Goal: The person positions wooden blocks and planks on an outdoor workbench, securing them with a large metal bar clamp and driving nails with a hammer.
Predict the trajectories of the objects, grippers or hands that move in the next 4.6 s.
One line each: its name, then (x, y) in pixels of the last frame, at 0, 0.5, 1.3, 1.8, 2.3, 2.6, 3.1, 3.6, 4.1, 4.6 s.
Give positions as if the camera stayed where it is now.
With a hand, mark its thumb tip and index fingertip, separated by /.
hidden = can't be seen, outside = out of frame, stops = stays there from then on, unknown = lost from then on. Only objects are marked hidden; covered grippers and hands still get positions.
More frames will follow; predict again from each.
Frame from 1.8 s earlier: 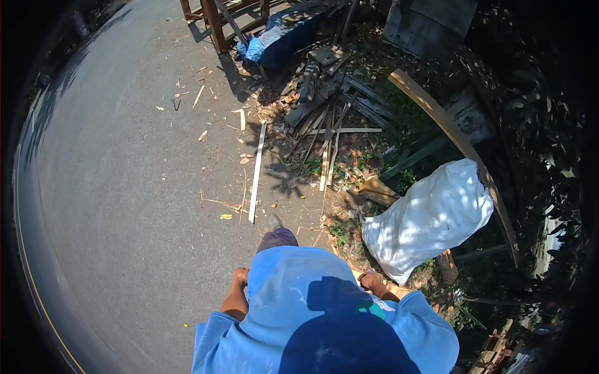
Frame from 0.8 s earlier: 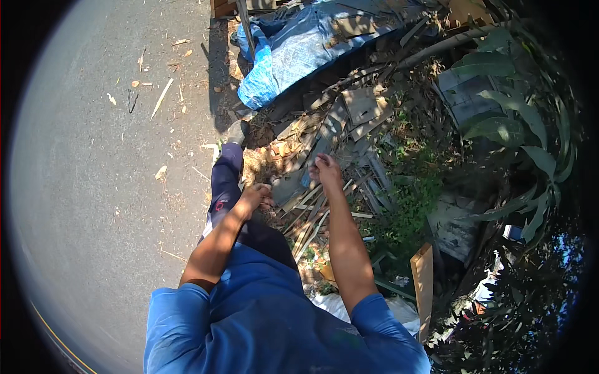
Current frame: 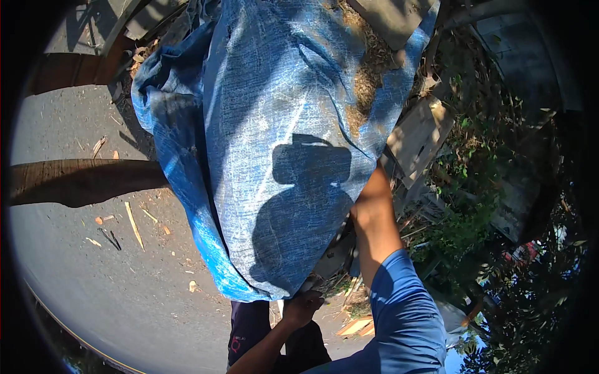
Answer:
left hand: (322, 300)/(321, 297) (310, 305)/(307, 302) outside outside outside outside outside outside outside outside
right hand: (366, 133)/(351, 125) (322, 182)/(316, 175) outside outside outside outside outside outside outside outside

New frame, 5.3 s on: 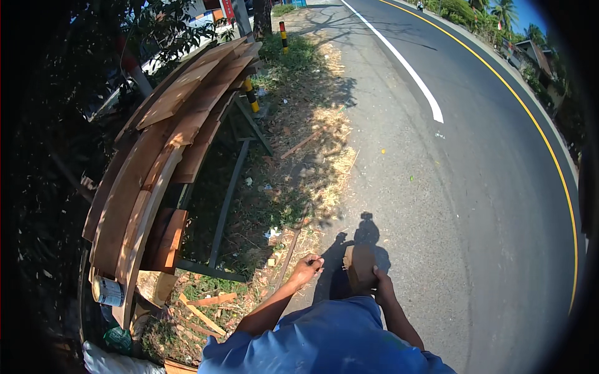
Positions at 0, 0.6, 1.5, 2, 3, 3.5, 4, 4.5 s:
thick wooden block: (360, 267) (342, 153) (310, 72) (280, 54) (246, 50) (223, 64) stops
left hand: (322, 259)/(321, 261) (328, 156)/(328, 159) (299, 62)/(299, 70) (277, 41)/(277, 48) (243, 40)/(243, 46) (241, 45)/(232, 40) (239, 50)/(235, 59) (235, 50)/(234, 57)
right hand: (375, 268)/(370, 269) (353, 143)/(348, 149) (323, 62)/(316, 68) (301, 35)/(291, 39) (247, 35)/(241, 46) (224, 48)/(223, 56) stops

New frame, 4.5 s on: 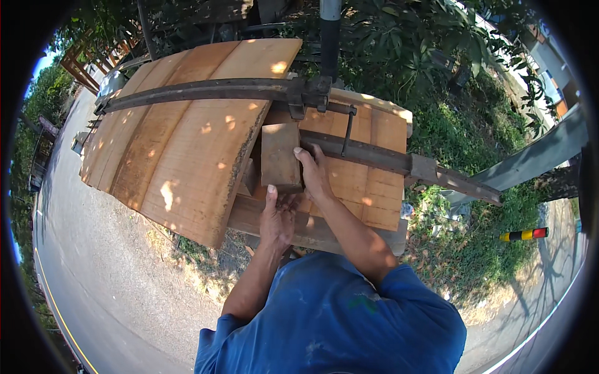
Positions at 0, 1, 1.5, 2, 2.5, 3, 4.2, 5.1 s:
thick wooden block: (282, 157) (277, 143) (277, 144) (279, 143) (273, 152) stops
long metal bar clamp: (229, 89) (228, 89) (227, 87) (231, 86) (223, 89) (222, 87) (202, 90) (230, 86)
left hand: (270, 187)/(283, 184) (261, 156)/(272, 158) (261, 155)/(274, 154) (261, 156)/(271, 156) (275, 182)/(276, 175) (282, 97)/(286, 65) (307, 109)/(313, 77) (304, 111)/(308, 78)
right hand: (298, 150)/(296, 146) (339, 143)/(341, 145) (340, 140)/(342, 136) (344, 113)/(346, 103) (354, 100)/(355, 92) (353, 104)/(355, 90) (370, 106)/(375, 94) (352, 103)/(346, 103)

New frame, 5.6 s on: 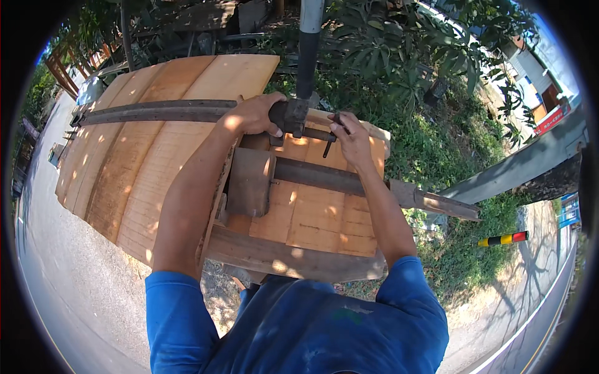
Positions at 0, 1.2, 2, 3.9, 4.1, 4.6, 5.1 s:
long metal bar clamp: (201, 110) (214, 108) (212, 110) (204, 108) stops
right hand: (331, 122)/(331, 119) (332, 125)/(325, 125) (351, 152)/(351, 142) (340, 95)/(334, 102) (334, 101)/(329, 105) (336, 124)/(329, 129) (325, 121)/(321, 124)

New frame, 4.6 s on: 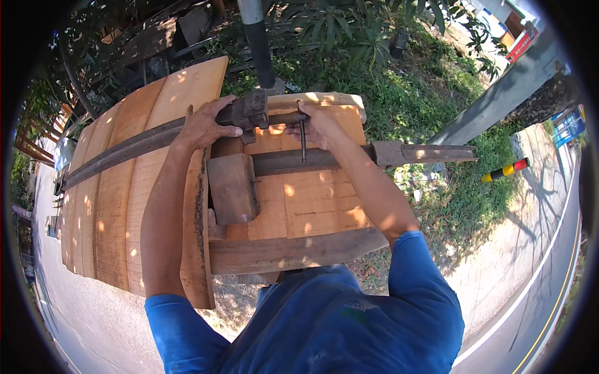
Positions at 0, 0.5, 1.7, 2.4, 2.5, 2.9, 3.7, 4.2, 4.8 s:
long metal bar clamp: (166, 135) (164, 139) (155, 139) (138, 141) (140, 141) (132, 149) (120, 148) (136, 141) (159, 139)
left hand: (238, 136)/(228, 99) (236, 141)/(227, 102) (250, 134)/(240, 97) (251, 136)/(246, 96) (250, 137)/(246, 97) (250, 135)/(247, 96) (254, 129)/(250, 88) (256, 131)/(252, 92) (246, 132)/(240, 101)
right hand: (298, 104)/(292, 112) (282, 106)/(280, 110) (301, 57)/(295, 68) (309, 94)/(303, 102) (305, 80)/(305, 89) (308, 71)/(304, 85) (309, 66)/(307, 78) (292, 168)/(288, 156) (243, 220)/(243, 177)

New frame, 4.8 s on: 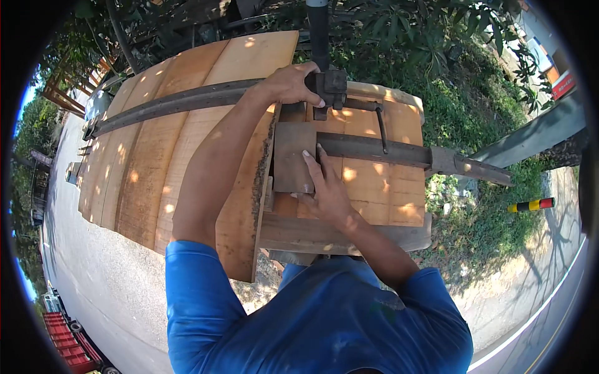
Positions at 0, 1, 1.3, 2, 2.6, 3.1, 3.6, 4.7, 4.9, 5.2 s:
long metal bar clamp: (222, 94) (228, 91) (227, 94) (228, 93) (224, 91) (223, 93) (204, 99) (201, 99) (203, 102) (201, 91)
left hand: (318, 106)/(314, 75) (318, 127)/(315, 70) (315, 126)/(313, 69) (316, 119)/(313, 69) (309, 116)/(308, 66) (316, 121)/(315, 72) (314, 119)/(310, 72) (309, 117)/(304, 71) (311, 114)/(308, 69) (315, 113)/(315, 68)
right hand: (297, 194)/(310, 149) (361, 166)/(365, 150) (380, 125)/(367, 128) (369, 116)/(371, 122) (364, 119)/(368, 122) (376, 114)/(372, 112) (363, 100)/(368, 86) (362, 113)/(357, 95) (369, 111)/(363, 103) (361, 99)/(354, 104)

